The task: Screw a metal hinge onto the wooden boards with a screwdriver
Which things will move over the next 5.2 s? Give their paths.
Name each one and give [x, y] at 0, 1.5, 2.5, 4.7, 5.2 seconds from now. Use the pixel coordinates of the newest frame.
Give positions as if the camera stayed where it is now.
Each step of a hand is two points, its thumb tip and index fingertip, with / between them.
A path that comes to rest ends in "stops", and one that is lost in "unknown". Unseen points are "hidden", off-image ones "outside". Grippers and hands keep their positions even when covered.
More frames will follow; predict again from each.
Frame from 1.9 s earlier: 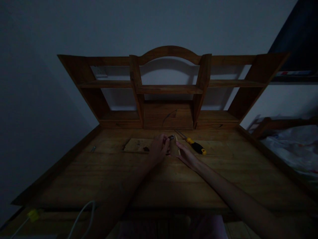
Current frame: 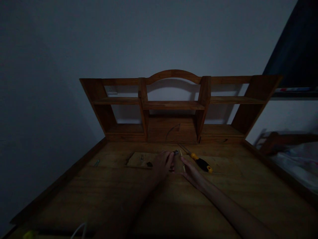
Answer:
left hand: [172, 154]/[172, 160] [171, 153]/[171, 159] [171, 153]/[170, 158] [103, 153]/[103, 152] [174, 157]/[176, 152]
right hand: [181, 158]/[174, 159] [181, 157]/[174, 160] [181, 157]/[175, 158] [187, 152]/[178, 154] [185, 152]/[179, 150]

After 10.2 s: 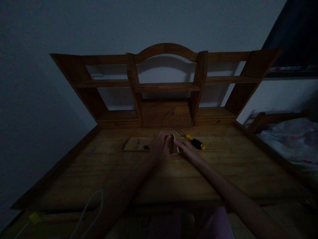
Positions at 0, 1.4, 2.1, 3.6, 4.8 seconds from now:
small wooden board: [174, 144] [175, 145] [175, 142] [181, 137] [183, 136]
left hand: [169, 137]/[170, 138] [167, 137]/[168, 141] [169, 137]/[169, 139] [168, 135]/[168, 139] [165, 131]/[168, 138]
right hand: [174, 140]/[170, 142] [174, 140]/[170, 141] [177, 138]/[173, 139] [185, 133]/[178, 133] [188, 132]/[180, 131]

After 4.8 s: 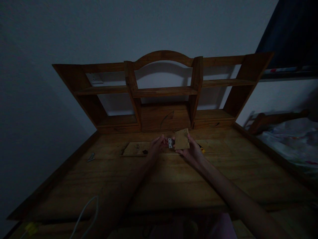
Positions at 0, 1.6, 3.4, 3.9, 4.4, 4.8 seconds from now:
small wooden board: [182, 139] [185, 137] [181, 140] [181, 141] [179, 141] [177, 147]
metal hinge: [170, 143] [168, 139] hidden hidden hidden [80, 166]
left hand: [164, 135]/[167, 142] [170, 141]/[168, 141] unknown
right hand: [187, 135]/[178, 134] [190, 133]/[181, 132] [186, 136]/[178, 134] [184, 137]/[177, 136] [185, 137]/[178, 137] [184, 144]/[177, 143]

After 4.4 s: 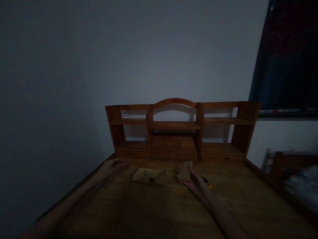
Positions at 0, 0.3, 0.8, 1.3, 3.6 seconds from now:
small wooden board: [185, 172] [182, 178] [153, 172] [109, 186] [108, 190]
long wooden board: [166, 177] [166, 177] [166, 177] [166, 177] [91, 187]
yellow and black screwdriver: [206, 181] [206, 181] [206, 181] [194, 175] [132, 178]
right hand: [190, 168]/[184, 167] [189, 176]/[183, 174] [185, 177]/[181, 174] [193, 175]/[195, 176] [137, 175]/[135, 174]

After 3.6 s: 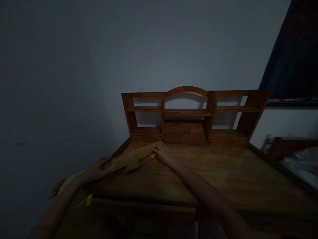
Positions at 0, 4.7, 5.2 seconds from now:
long wooden board: [122, 161] [132, 146] [202, 170]
left hand: [114, 168]/[113, 158] [147, 149]/[145, 136] [207, 183]/[205, 161]

